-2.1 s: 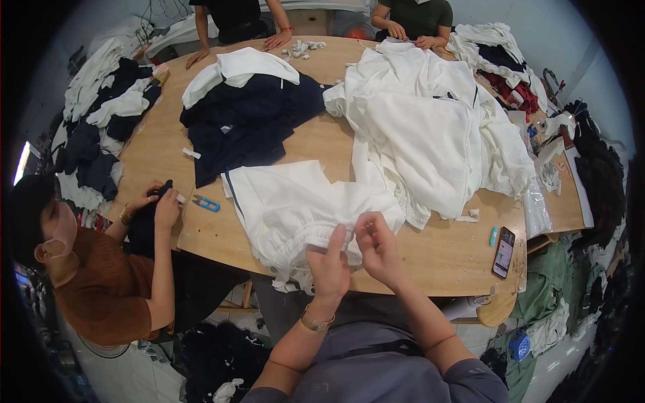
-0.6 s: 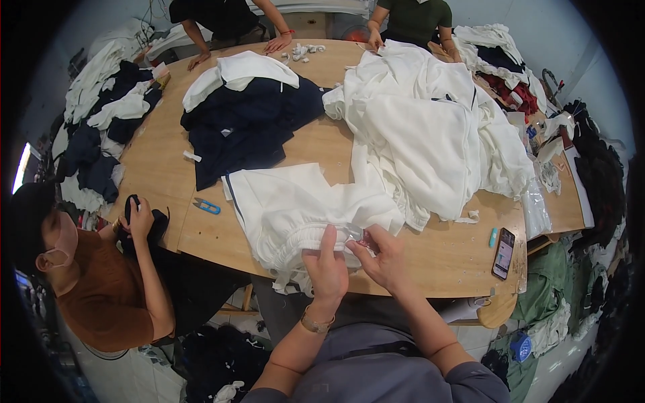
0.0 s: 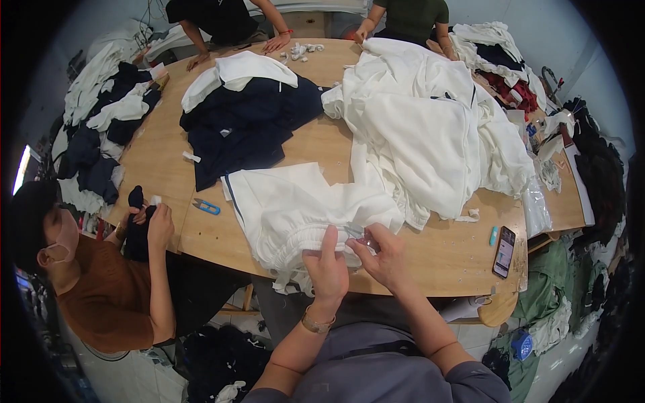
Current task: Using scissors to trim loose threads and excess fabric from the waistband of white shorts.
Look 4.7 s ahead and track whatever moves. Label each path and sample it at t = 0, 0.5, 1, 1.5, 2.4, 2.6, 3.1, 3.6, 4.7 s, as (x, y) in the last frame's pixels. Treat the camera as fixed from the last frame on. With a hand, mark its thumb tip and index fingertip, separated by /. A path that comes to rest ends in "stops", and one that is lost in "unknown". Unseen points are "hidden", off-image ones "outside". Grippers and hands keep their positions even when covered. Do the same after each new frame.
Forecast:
left hand: (331, 231)/(330, 226) (329, 230)/(328, 227) (328, 229)/(329, 225) (327, 228)/(330, 229) (327, 230)/(330, 229) (323, 229)/(324, 222) (323, 230)/(323, 223) (321, 231)/(320, 223) (305, 230)/(339, 212)

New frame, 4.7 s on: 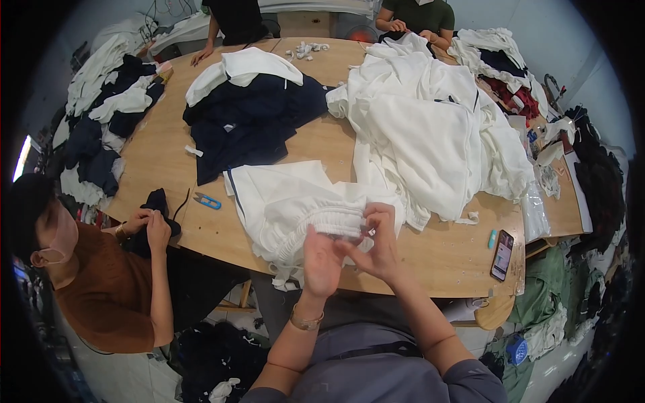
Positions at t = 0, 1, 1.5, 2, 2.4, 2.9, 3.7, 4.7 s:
red-handled thread snips: (367, 232) (381, 197) (389, 204) (370, 222) (363, 260) (358, 265) (401, 247) (369, 294)
left hand: (309, 226)/(342, 209) (325, 229)/(323, 243) (323, 224)/(335, 222) (323, 222)/(342, 215) (313, 217)/(336, 208) (316, 219)/(334, 214) (304, 214)/(328, 201) (312, 216)/(328, 205)
right hand: (345, 240)/(366, 219) (361, 210)/(374, 212) (366, 197)/(382, 201) (348, 227)/(360, 219) (339, 275)/(348, 256) (339, 263)/(349, 254) (394, 264)/(384, 256) (349, 303)/(358, 278)

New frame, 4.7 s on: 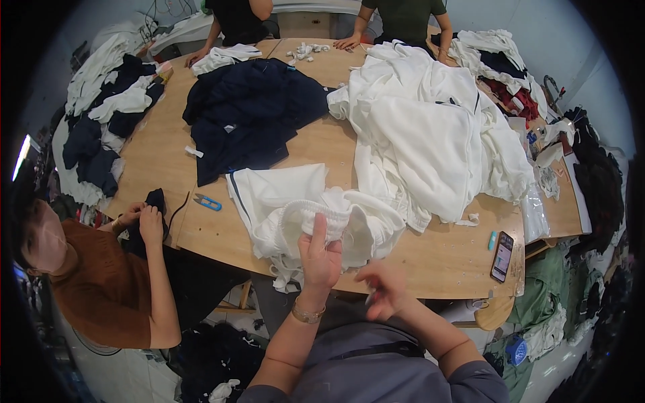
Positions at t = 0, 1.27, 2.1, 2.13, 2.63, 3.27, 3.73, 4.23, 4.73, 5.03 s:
red-handled thread snips: (372, 296) (366, 231) (364, 229) (363, 229) (364, 253) (358, 228) (357, 228) (353, 255) (363, 238) (363, 238)
left hand: (314, 218)/(330, 207) (310, 223)/(328, 211) (319, 226)/(335, 233) (318, 226)/(335, 234) (312, 225)/(335, 228) (311, 226)/(332, 233) (310, 227)/(332, 223) (313, 229)/(335, 220) (321, 224)/(332, 214) (320, 225)/(330, 216)
right hand: (352, 306)/(361, 281) (355, 240)/(376, 232) (355, 239)/(373, 230) (354, 239)/(373, 230) (349, 260)/(367, 243) (350, 238)/(369, 229) (348, 237)/(367, 228) (334, 256)/(343, 249) (355, 247)/(371, 240) (354, 247)/(372, 239)

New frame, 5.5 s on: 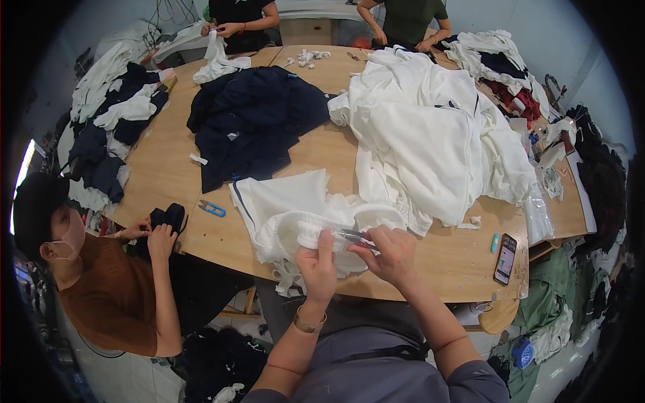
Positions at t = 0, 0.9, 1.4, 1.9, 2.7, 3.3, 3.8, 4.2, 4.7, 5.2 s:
red-handled thread snips: (360, 240) (383, 226) (384, 219) (369, 248) (365, 236) (369, 230) (367, 226) (377, 227) (368, 244) (372, 235)
left hand: (323, 232)/(333, 235) (327, 227)/(331, 214) (330, 229)/(332, 214) (330, 227)/(332, 215) (328, 228)/(329, 214) (329, 228)/(330, 214) (334, 233)/(333, 218) (326, 226)/(331, 210) stops
right hand: (352, 250)/(371, 242) (362, 237)/(365, 237) (365, 232)/(365, 233) (358, 245)/(360, 246) (351, 246)/(368, 238) (355, 237)/(371, 231) (351, 240)/(355, 237) (364, 234)/(370, 231) (353, 255)/(358, 253) (356, 240)/(365, 237)

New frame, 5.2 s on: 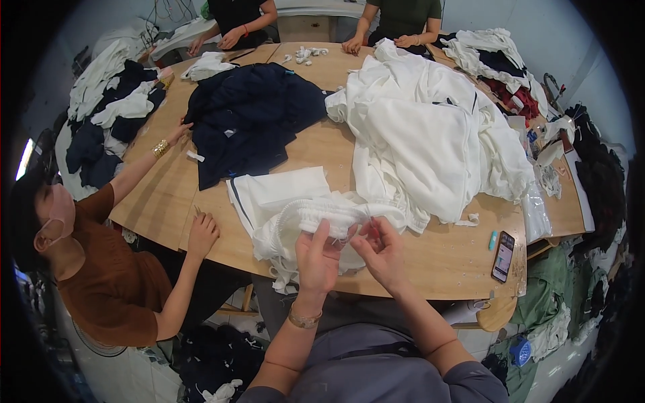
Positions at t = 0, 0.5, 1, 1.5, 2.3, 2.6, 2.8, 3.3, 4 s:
red-handled thread snips: (369, 232) (366, 247) (361, 240) (360, 238) (359, 236) (360, 234) (368, 226) (371, 269) (363, 235)
left hand: (322, 223)/(330, 208) (316, 221)/(327, 207) (315, 224)/(329, 209) (317, 227)/(327, 212) (304, 231)/(326, 219) (308, 231)/(328, 219) (311, 231)/(330, 223) (327, 234)/(331, 217) (331, 237)/(334, 219)
right hand: (352, 236)/(361, 234) (355, 258)/(365, 246) (349, 248)/(367, 237) (348, 248)/(368, 237) (348, 247)/(370, 237) (350, 244)/(368, 236) (353, 236)/(365, 232) (347, 274)/(357, 264) (353, 243)/(372, 237)

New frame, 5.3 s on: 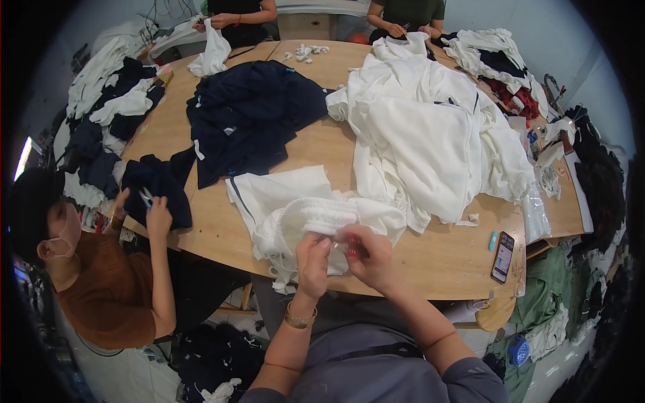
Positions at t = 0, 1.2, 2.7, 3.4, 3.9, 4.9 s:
red-handled thread snips: (354, 248) (392, 204) (359, 241) (359, 246) (376, 241) (363, 231)
left hand: (325, 241)/(335, 223) (335, 248)/(339, 222) (322, 231)/(323, 210) (337, 239)/(331, 219) stops
right hand: (344, 246)/(345, 230) (377, 205)/(373, 210) (345, 246)/(362, 242) (353, 242)/(353, 223) (359, 237)/(365, 222) (356, 240)/(361, 226)

